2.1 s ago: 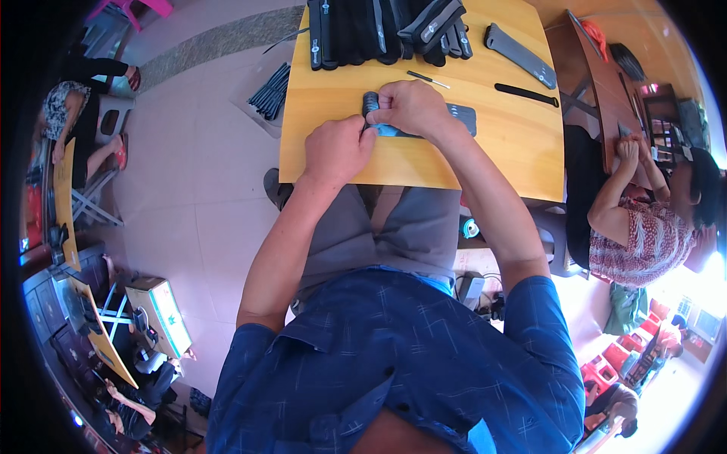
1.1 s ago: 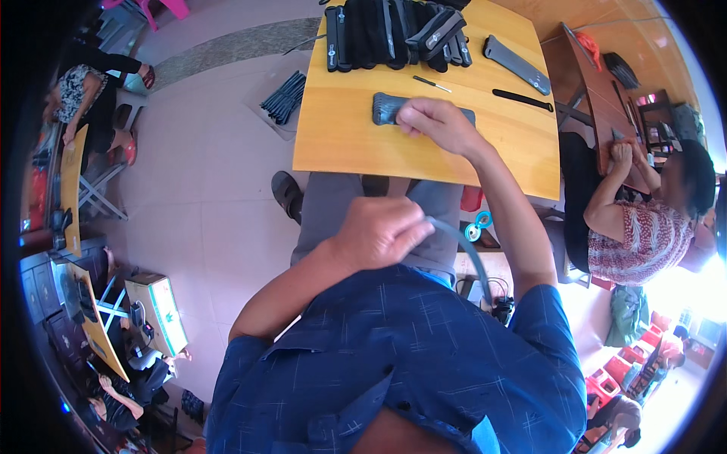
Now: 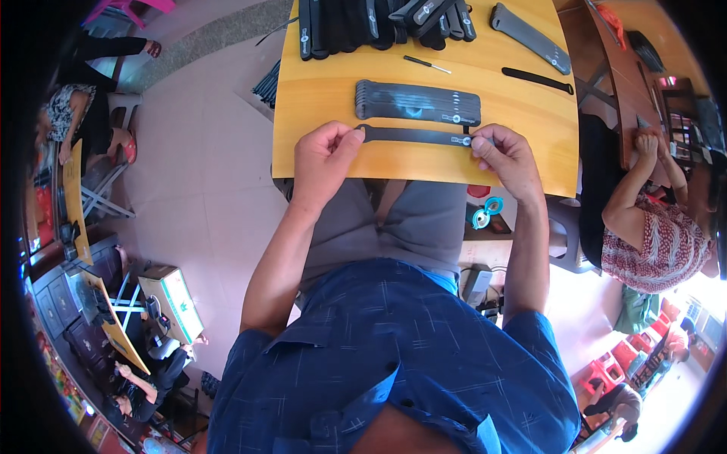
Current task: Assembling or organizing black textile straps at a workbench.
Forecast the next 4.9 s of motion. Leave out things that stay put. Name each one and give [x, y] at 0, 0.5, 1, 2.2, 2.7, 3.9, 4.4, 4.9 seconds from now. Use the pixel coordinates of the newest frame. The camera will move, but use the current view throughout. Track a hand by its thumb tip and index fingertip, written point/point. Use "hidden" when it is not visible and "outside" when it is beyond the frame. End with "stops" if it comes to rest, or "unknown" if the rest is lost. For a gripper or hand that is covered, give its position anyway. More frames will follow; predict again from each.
left hand: [361, 136]/[356, 146] [355, 123]/[351, 133] [355, 121]/[350, 131] stops
right hand: [474, 140]/[470, 141] [480, 127]/[476, 125] [484, 132]/[480, 131] stops

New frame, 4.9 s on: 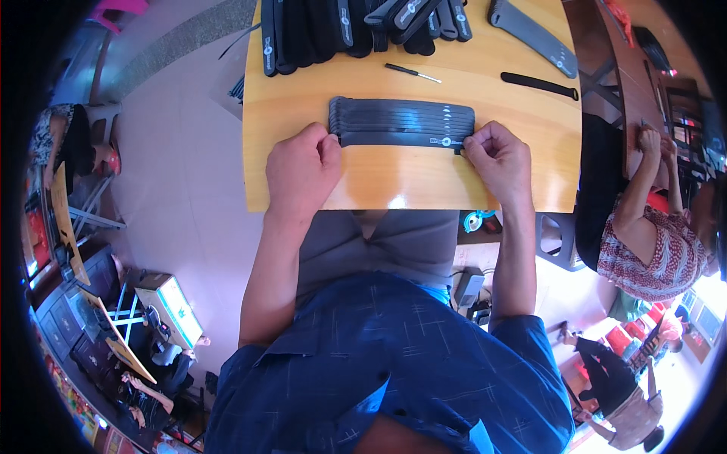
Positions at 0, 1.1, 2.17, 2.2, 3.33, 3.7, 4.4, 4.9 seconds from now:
black hook-and-loop strap with white logo: [540, 84] [540, 84] [540, 84] [540, 84] [528, 178] [504, 197] [389, 208] [409, 210]
left hand: [331, 138]/[325, 148] [387, 183]/[367, 120] [368, 182]/[343, 121] [369, 182]/[343, 121] [368, 244]/[361, 208] [368, 240]/[367, 211] [367, 246]/[370, 249] [354, 222]/[360, 220]
right hand: [468, 140]/[473, 145] [435, 173]/[455, 120] [420, 183]/[441, 131] [423, 183]/[445, 131] [489, 190]/[521, 158] [500, 201]/[506, 191] [415, 169]/[410, 158] [473, 191]/[474, 177]

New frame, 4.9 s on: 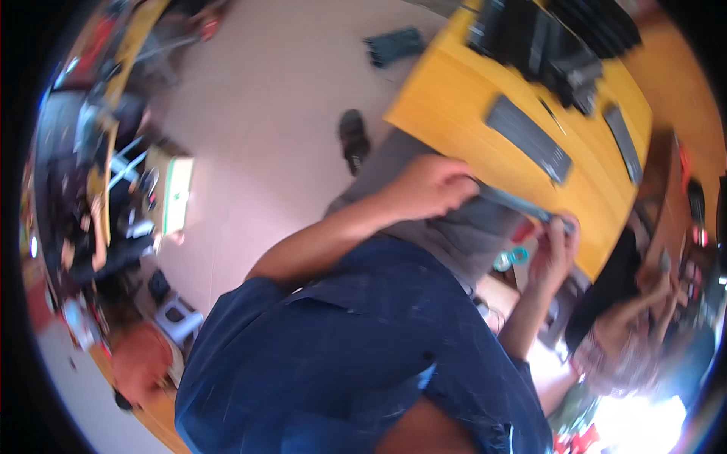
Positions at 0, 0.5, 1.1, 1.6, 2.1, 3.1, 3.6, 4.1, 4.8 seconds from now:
black hook-and-loop strap with white logo: [517, 204] [530, 176] [535, 159] [531, 158] [530, 158] [526, 159] [525, 158] [524, 159] [531, 159]
left hand: [473, 188]/[473, 192] [480, 150]/[475, 155] [487, 130]/[478, 133] [484, 129]/[475, 131] [485, 128]/[474, 133] [482, 129]/[472, 133] [481, 128]/[471, 132] [480, 128]/[469, 133] [495, 155]/[500, 111]
right hand: [557, 220]/[559, 212] [564, 213]/[564, 207] [564, 202]/[566, 196] [563, 201]/[563, 197] [562, 199]/[562, 195] [561, 197]/[563, 194] [560, 195]/[563, 195] [559, 195]/[563, 196] [561, 190]/[578, 179]

